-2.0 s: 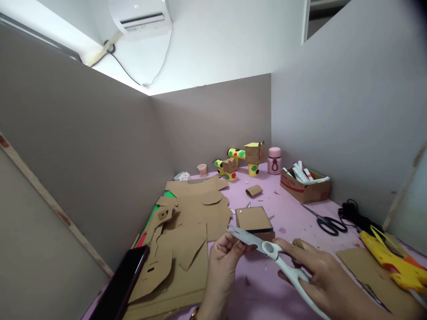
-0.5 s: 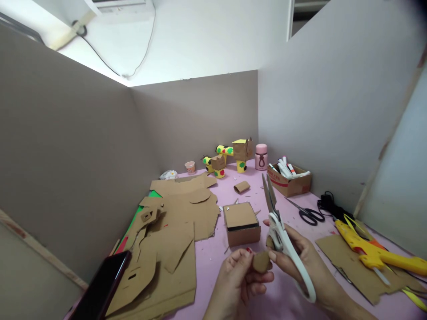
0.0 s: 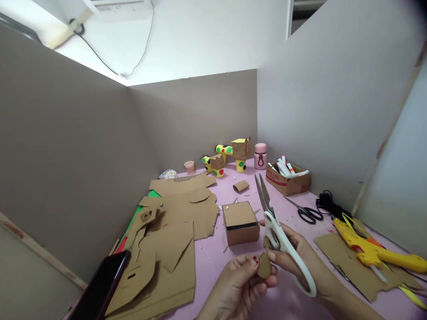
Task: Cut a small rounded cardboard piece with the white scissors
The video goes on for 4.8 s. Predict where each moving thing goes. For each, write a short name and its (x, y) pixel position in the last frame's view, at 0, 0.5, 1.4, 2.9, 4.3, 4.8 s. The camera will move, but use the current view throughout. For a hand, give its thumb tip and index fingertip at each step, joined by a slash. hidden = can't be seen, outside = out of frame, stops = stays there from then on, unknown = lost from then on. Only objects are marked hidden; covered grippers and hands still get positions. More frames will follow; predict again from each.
white-handled scissors: (276, 229) (272, 233) (287, 228) stops
small rounded cardboard piece: (264, 266) (271, 280) (256, 261) (263, 278) (251, 252) (253, 254)
left hand: (260, 256)/(268, 260) (270, 278)/(266, 276) (255, 261)/(255, 246) (263, 273)/(270, 265) (255, 252)/(256, 256) (247, 244)/(256, 255)
right hand: (264, 253)/(260, 226) (267, 263)/(255, 235) (263, 289)/(254, 242) (268, 307)/(248, 263) (259, 256)/(260, 264) (255, 254)/(260, 264)

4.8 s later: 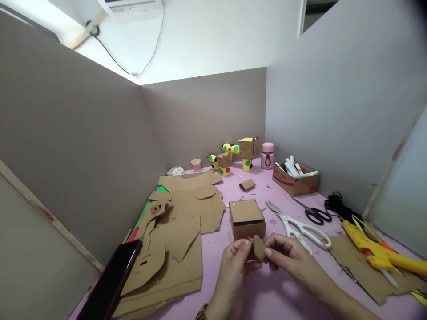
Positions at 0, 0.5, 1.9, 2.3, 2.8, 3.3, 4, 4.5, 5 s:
small rounded cardboard piece: (259, 248) (257, 245) (268, 270) (263, 258) (262, 249) (258, 246) (257, 243) (267, 251) (264, 249)
left hand: (254, 238)/(262, 249) (261, 245)/(262, 252) (266, 259)/(273, 263) (264, 254)/(263, 247) (272, 262)/(264, 237) (259, 248)/(261, 252) (260, 246)/(261, 252) (271, 262)/(260, 237) (264, 259)/(262, 243)
right hand: (261, 248)/(266, 257) (262, 247)/(263, 254) (268, 265)/(269, 268) (262, 254)/(266, 265) (264, 250)/(266, 261) (262, 251)/(261, 255) (260, 250)/(260, 257) (267, 239)/(271, 247) (266, 239)/(269, 244)

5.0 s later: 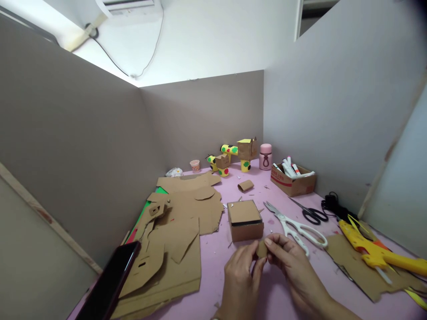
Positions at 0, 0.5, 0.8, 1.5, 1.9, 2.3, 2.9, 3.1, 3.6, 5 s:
white-handled scissors: (291, 225) (291, 225) (291, 225) (291, 225) (291, 225) (291, 225) (291, 225) (291, 225) (285, 222) (255, 251)
small rounded cardboard piece: (262, 249) (260, 249) (264, 253) (261, 251) (261, 246) (259, 250) (261, 251) (260, 250) (253, 252) (235, 234)
left hand: (261, 259)/(260, 243) (264, 252)/(263, 251) (267, 254)/(269, 255) (272, 259)/(269, 247) (267, 251)/(266, 246) (259, 248)/(258, 246) (264, 251)/(260, 252) (264, 253)/(262, 257) (255, 254)/(253, 253) (232, 235)/(231, 237)
right hand: (263, 239)/(266, 244) (265, 239)/(265, 243) (264, 245)/(259, 244) (261, 245)/(257, 247) (260, 241)/(256, 245) (259, 245)/(259, 248) (262, 246)/(262, 251) (262, 248)/(260, 251) (283, 226)/(283, 223) (258, 272)/(252, 241)

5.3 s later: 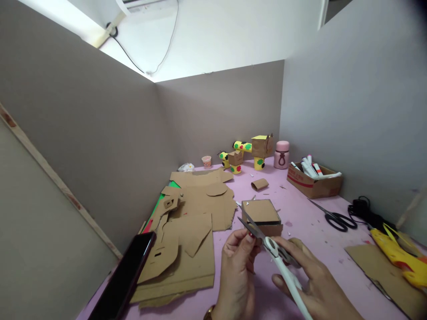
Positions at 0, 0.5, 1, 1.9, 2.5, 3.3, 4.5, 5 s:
white-handled scissors: (274, 252) (277, 252) (303, 232) hidden hidden hidden outside outside
small rounded cardboard piece: (254, 233) (254, 234) (263, 240) hidden hidden hidden outside outside
left hand: (253, 236)/(252, 234) (255, 235)/(253, 234) (265, 241)/(263, 247) unknown
right hand: (276, 275)/(270, 243) (279, 271)/(270, 240) (288, 248)/(289, 229) unknown

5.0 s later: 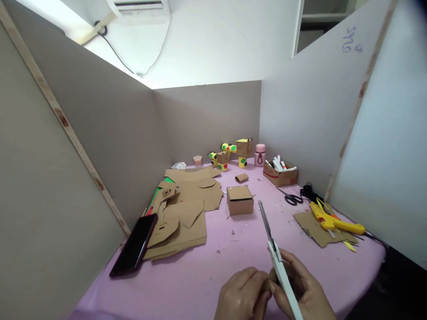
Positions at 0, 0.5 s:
white-handled scissors: (276, 256) (262, 258)
left hand: (267, 290)/(273, 281) (254, 293)/(256, 272)
right hand: (267, 284)/(269, 253) (255, 279)/(260, 253)

